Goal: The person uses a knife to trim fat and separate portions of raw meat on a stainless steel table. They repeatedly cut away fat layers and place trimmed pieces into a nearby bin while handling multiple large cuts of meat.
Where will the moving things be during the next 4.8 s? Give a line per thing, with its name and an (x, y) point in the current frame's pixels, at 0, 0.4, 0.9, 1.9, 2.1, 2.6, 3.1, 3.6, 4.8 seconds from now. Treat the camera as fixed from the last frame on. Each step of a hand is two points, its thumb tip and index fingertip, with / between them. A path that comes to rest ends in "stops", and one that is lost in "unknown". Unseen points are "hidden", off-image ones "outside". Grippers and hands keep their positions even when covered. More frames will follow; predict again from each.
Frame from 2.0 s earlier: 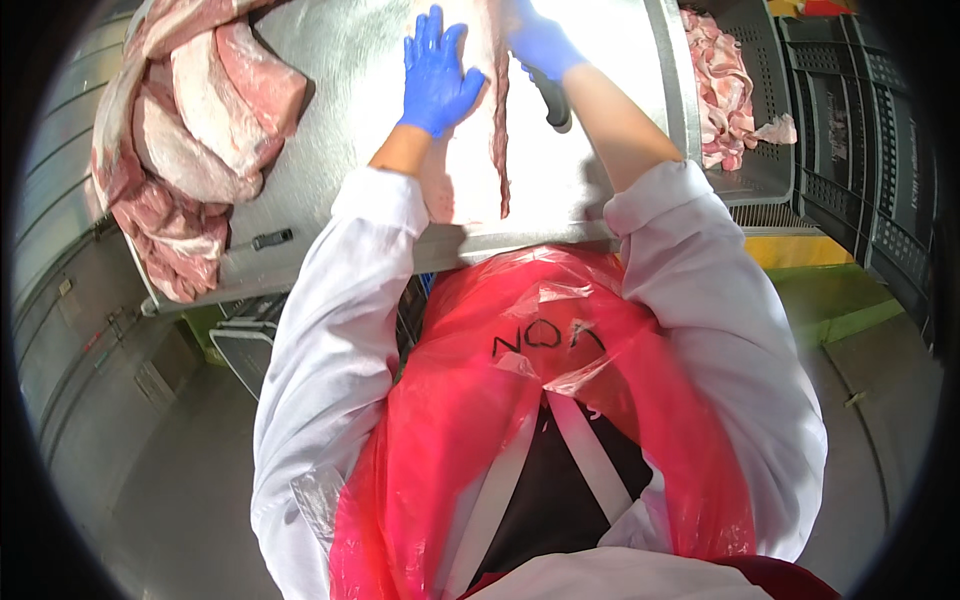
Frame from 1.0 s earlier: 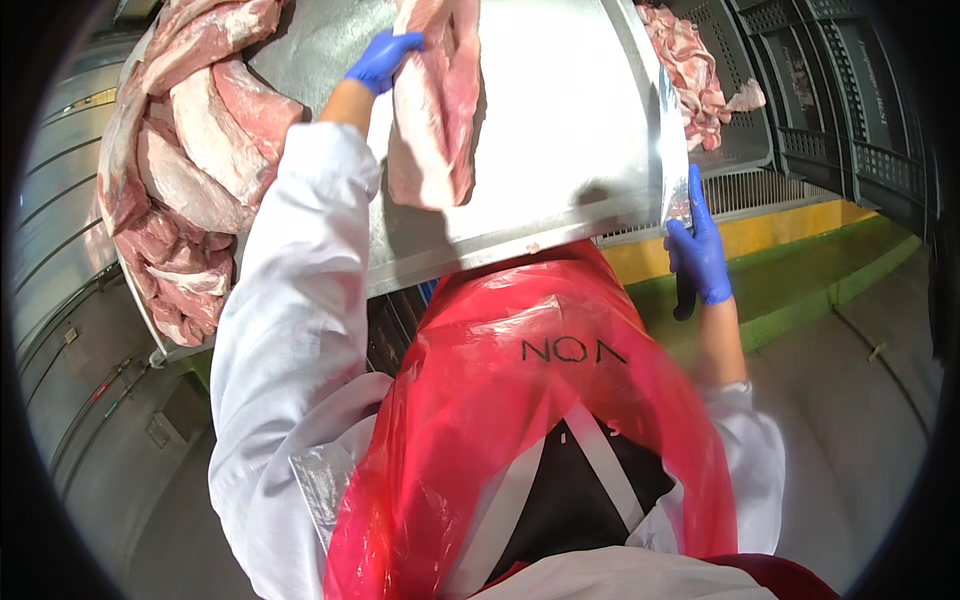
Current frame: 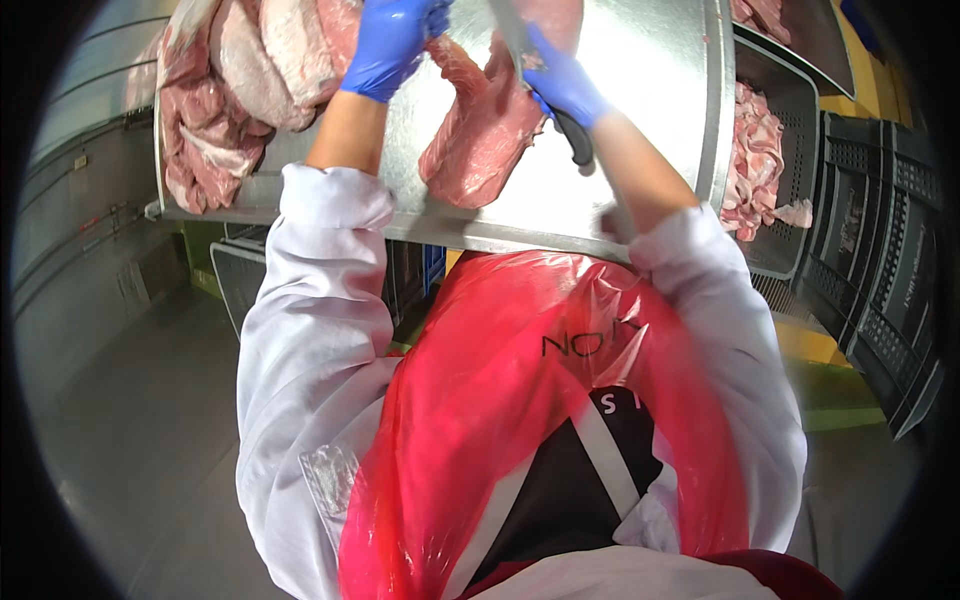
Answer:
large black-handled knife: (533, 70) (502, 151) (492, 238) (638, 145) (696, 202) (732, 243) (721, 205) (728, 216) (560, 73)
long pork loin with fat cap: (507, 97) (507, 97) (507, 97) (491, 79) (517, 44) (508, 131) (540, 82) (473, 66) (434, 79)
thick strip of red meat: (458, 75) (423, 133) hidden hidden hidden hidden hidden hidden hidden
right hand: (535, 79)/(541, 32) (504, 165)/(497, 121) (474, 221)/(455, 172) (632, 164)/(657, 109) (679, 218)/(713, 173) (717, 261)/(750, 232) (711, 230)/(743, 193) (716, 238)/(747, 203) (562, 87)/(570, 43)

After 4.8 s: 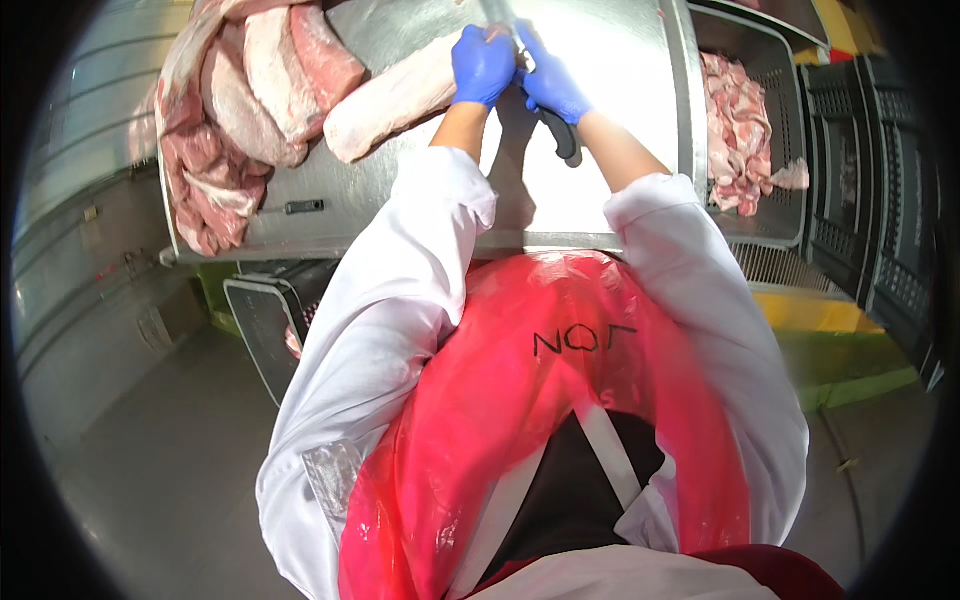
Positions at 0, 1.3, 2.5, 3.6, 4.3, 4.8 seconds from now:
large black-handled knife: (525, 75) (498, 86) (405, 143) (327, 199) (558, 199) (536, 191)
long strip of pork fat: hidden (512, 36) (492, 40) hidden (521, 129) (563, 123)
meaty end piece of trimming: hidden hidden hidden hidden (444, 190) (334, 193)
left hand: (500, 35)/(494, 42) (528, 32)/(517, 36) (421, 55)/(411, 58) (179, 71)/(185, 80) (461, 192)/(454, 181) (340, 190)/(331, 187)
right hand: (529, 88)/(530, 45) (486, 112)/(495, 78) (402, 154)/(404, 113) (359, 225)/(343, 182) (572, 211)/(546, 169) (570, 197)/(523, 174)

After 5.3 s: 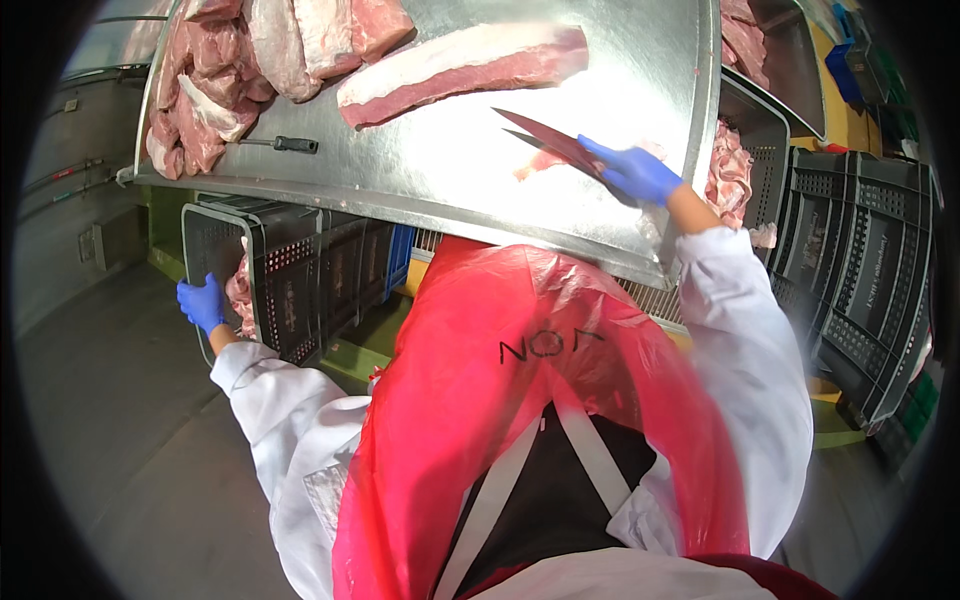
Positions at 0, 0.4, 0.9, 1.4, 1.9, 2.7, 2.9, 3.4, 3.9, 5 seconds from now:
large black-handled knife: (581, 157) (799, 145) (682, 96) (567, 39) (558, 89) (599, 156) (537, 118) (636, 158) (614, 140) (556, 116)
long strip of pork fat: (561, 159) (750, 169) hidden hidden hidden hidden hidden hidden hidden hidden
small pink meat scrap: hidden hidden hidden hidden hidden (518, 127) (518, 130) (468, 148) hidden hidden
left hand: (208, 268)/(188, 274) (454, 72)/(446, 51) (538, 132)/(529, 115) (551, 98)/(543, 93) (525, 125)/(520, 124) (511, 129)/(507, 128) (509, 131)/(506, 131) (448, 144)/(448, 141) (207, 260)/(201, 267) (544, 61)/(532, 61)
right hand: (609, 171)/(586, 137) (789, 164)/(816, 130) (675, 106)/(690, 65) (555, 38)/(557, 10) (555, 94)/(544, 49) (615, 166)/(586, 133) (564, 138)/(537, 107) (659, 177)/(633, 139) (600, 149)/(630, 120) (551, 121)/(576, 86)

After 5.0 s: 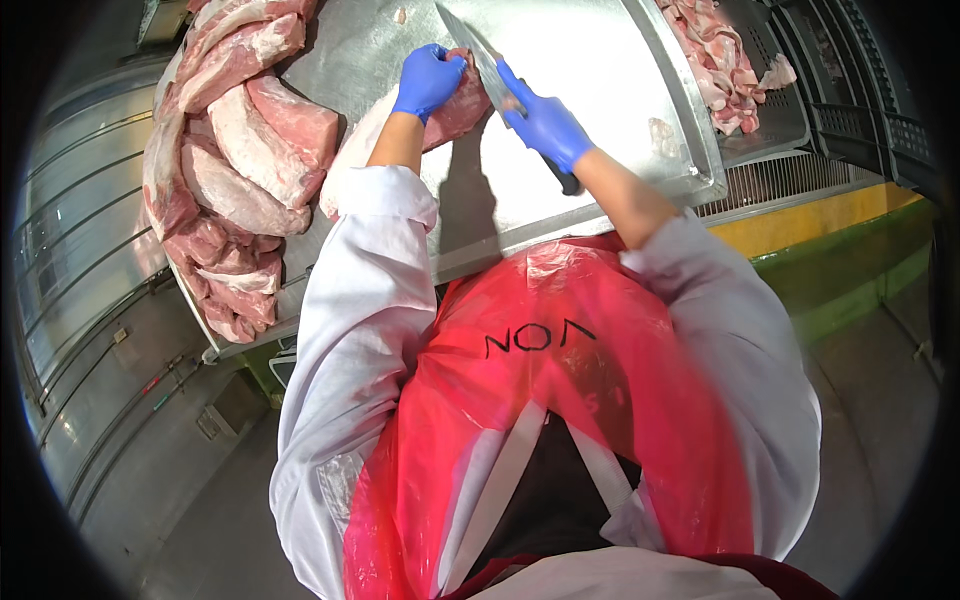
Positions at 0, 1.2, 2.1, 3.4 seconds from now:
large black-handled knife: (507, 102) (458, 140) (432, 175) (379, 226)
long strip of pork fat: hidden hidden (396, 96) (323, 146)
left hand: (461, 61)/(453, 68) (433, 19)/(436, 27) (421, 31)/(427, 44) (263, 28)/(270, 38)
right hand: (507, 110)/(502, 63) (452, 147)/(452, 101) (408, 156)/(410, 131) (381, 242)/(371, 209)

